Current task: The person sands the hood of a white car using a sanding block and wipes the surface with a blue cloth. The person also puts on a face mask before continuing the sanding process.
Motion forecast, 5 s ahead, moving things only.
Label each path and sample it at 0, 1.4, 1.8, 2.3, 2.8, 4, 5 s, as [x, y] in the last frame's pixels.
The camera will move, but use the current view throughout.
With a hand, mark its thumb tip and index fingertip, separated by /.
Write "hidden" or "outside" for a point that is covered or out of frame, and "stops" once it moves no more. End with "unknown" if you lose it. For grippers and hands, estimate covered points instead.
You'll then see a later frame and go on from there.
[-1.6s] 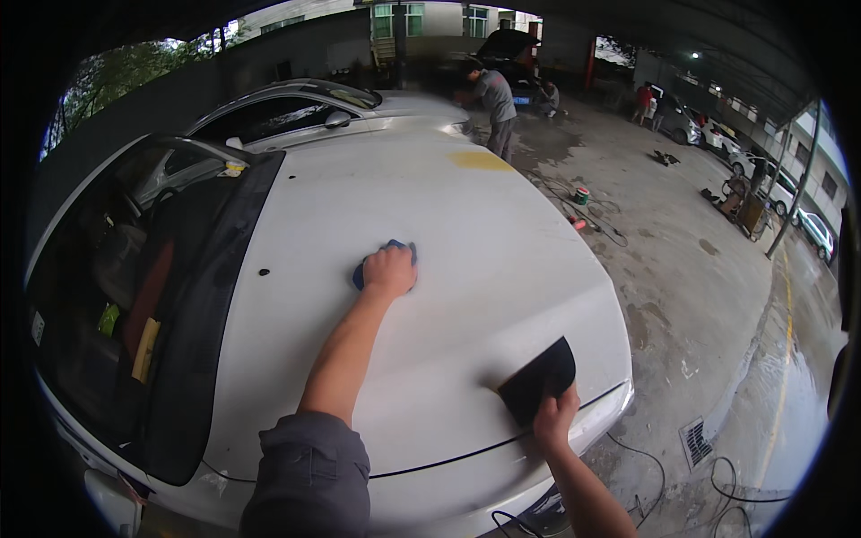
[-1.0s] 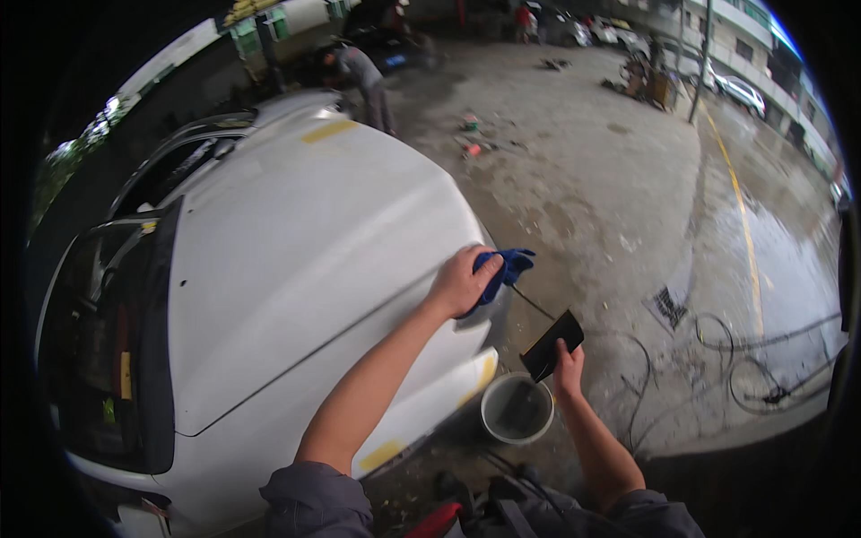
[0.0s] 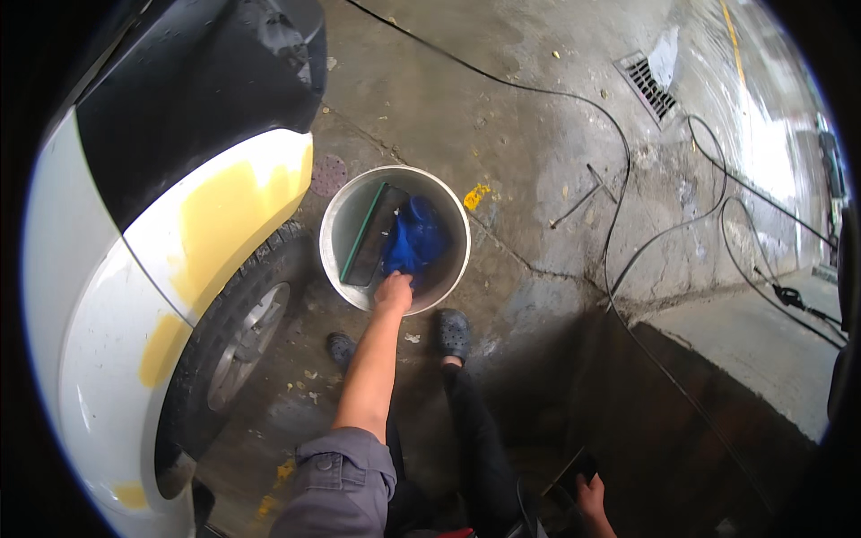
left hand: [412, 293]/[410, 280] outside outside outside outside outside outside

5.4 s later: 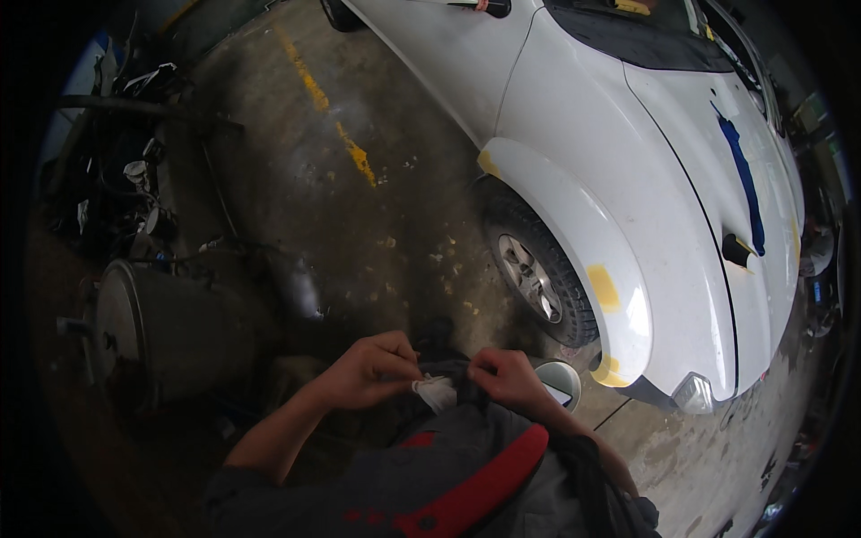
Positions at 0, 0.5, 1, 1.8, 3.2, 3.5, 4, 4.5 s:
white face mask: [435, 393] [433, 360] [462, 325] [644, 344] [642, 354] [630, 337] [635, 336] [676, 333]
left hand: [416, 385]/[423, 379] [416, 338]/[423, 328] [439, 319]/[446, 293] [638, 317]/[642, 323] [626, 278]/[606, 300] [648, 297]/[631, 319] [632, 276]/[617, 302] [640, 205]/[624, 243]
right hand: [472, 373]/[473, 370] [472, 367]/[474, 365] [493, 329]/[480, 319] [658, 357]/[646, 317] [692, 399]/[681, 402] [645, 362]/[629, 351] [674, 371]/[665, 375] [719, 388]/[709, 392]

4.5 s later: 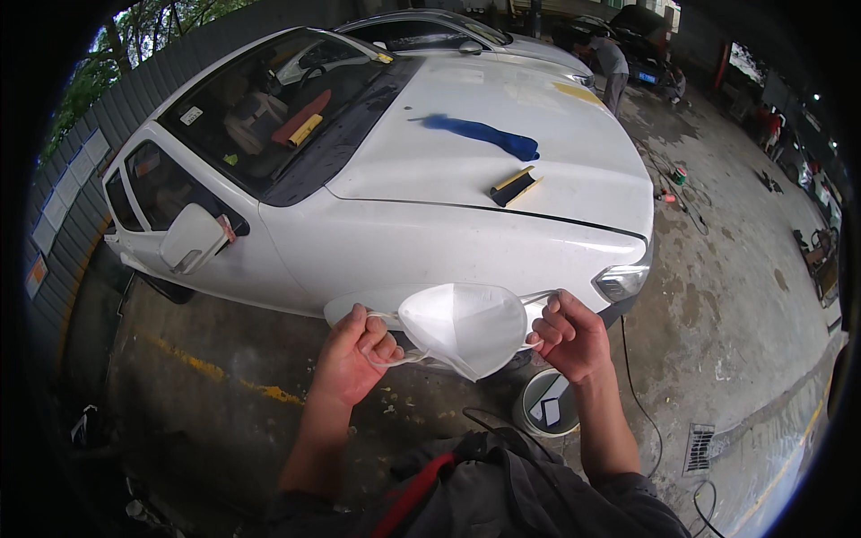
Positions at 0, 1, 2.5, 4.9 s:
left hand: [354, 304]/[365, 334] [401, 325]/[390, 321] [426, 342]/[426, 344] unknown
right hand: [566, 294]/[557, 310] [514, 334]/[521, 330] [528, 343]/[534, 350] unknown

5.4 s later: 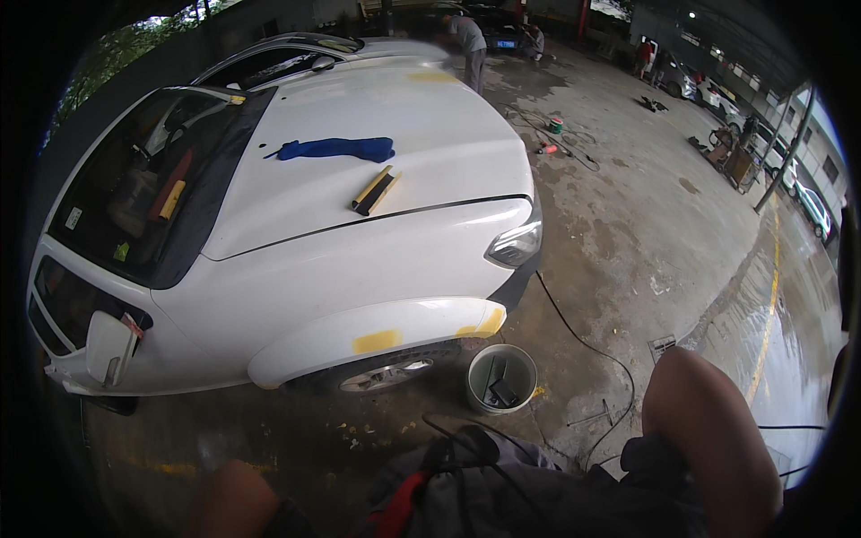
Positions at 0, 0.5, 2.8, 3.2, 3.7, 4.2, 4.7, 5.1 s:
yellow and black sanding block: [375, 191] [375, 191] [375, 191] [375, 191] [393, 190] [396, 197] [396, 178] [400, 175]

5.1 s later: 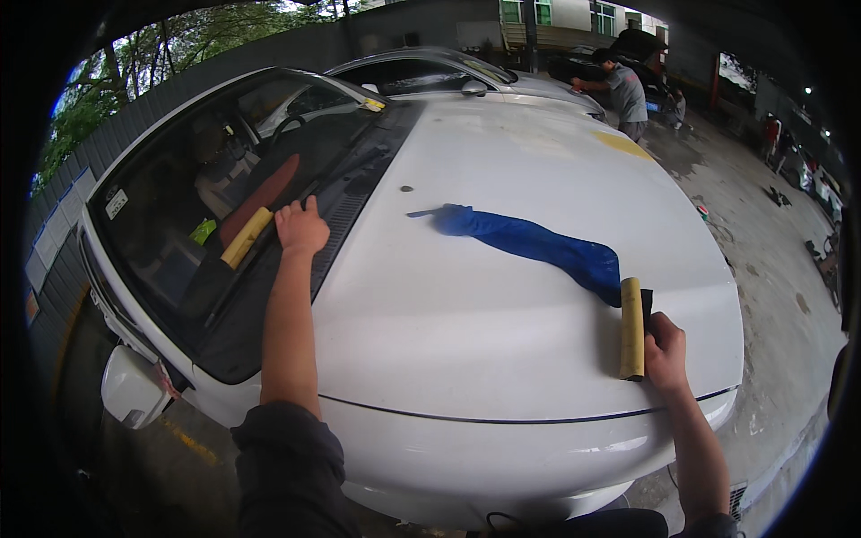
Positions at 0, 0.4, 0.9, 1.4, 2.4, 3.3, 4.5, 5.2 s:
blue cloth: [535, 243] [535, 243] [535, 243] [535, 243] [477, 214] [478, 224] [465, 119] [416, 199]
yellow and black sanding block: [635, 328] [636, 322] [647, 342] [636, 366] [538, 131] [510, 162] [499, 184] [490, 165]
left hand: [316, 217]/[307, 204] [319, 206]/[306, 211] [308, 228]/[299, 229] [297, 245]/[293, 246] [461, 260]/[467, 217] [468, 262]/[470, 226] [459, 123]/[454, 125] [408, 214]/[402, 197]
right hand: [648, 334]/[652, 340] [650, 336]/[651, 341] [655, 370]/[654, 374] [645, 391]/[641, 392] [577, 182]/[572, 175] [514, 217]/[498, 196] [480, 235]/[474, 212] [476, 210]/[479, 193]

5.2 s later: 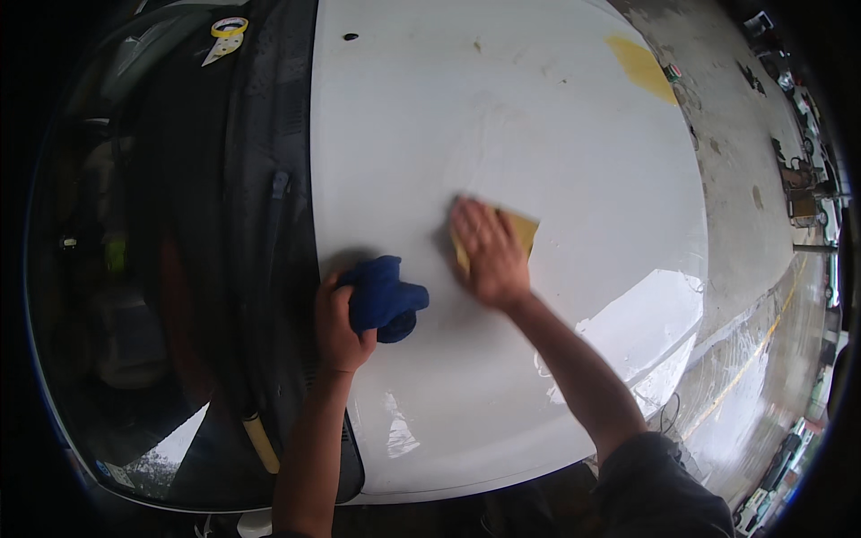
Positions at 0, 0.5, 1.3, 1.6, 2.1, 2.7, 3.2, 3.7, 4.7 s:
blue cloth: [383, 299] [377, 311] [396, 311] [406, 316] [442, 343] [456, 339] stops
yellow and black sanding block: [498, 239] [517, 252] [517, 120] [481, 279] [438, 237] [390, 103] [378, 123] [371, 177] [389, 155]
left hand: [375, 308]/[355, 284] [371, 313]/[351, 288] [376, 315]/[358, 289] [385, 314]/[371, 290] [404, 347]/[398, 315] [412, 341]/[402, 311] [414, 353]/[407, 311] [411, 354]/[402, 315] [410, 354]/[399, 315]
right hand: [463, 258]/[462, 218] [480, 263]/[478, 218] [459, 172]/[462, 130] [449, 320]/[426, 282] [414, 272]/[384, 242] [347, 128]/[339, 95] [331, 151]/[327, 116] [332, 218]/[321, 180] [356, 190]/[341, 153]

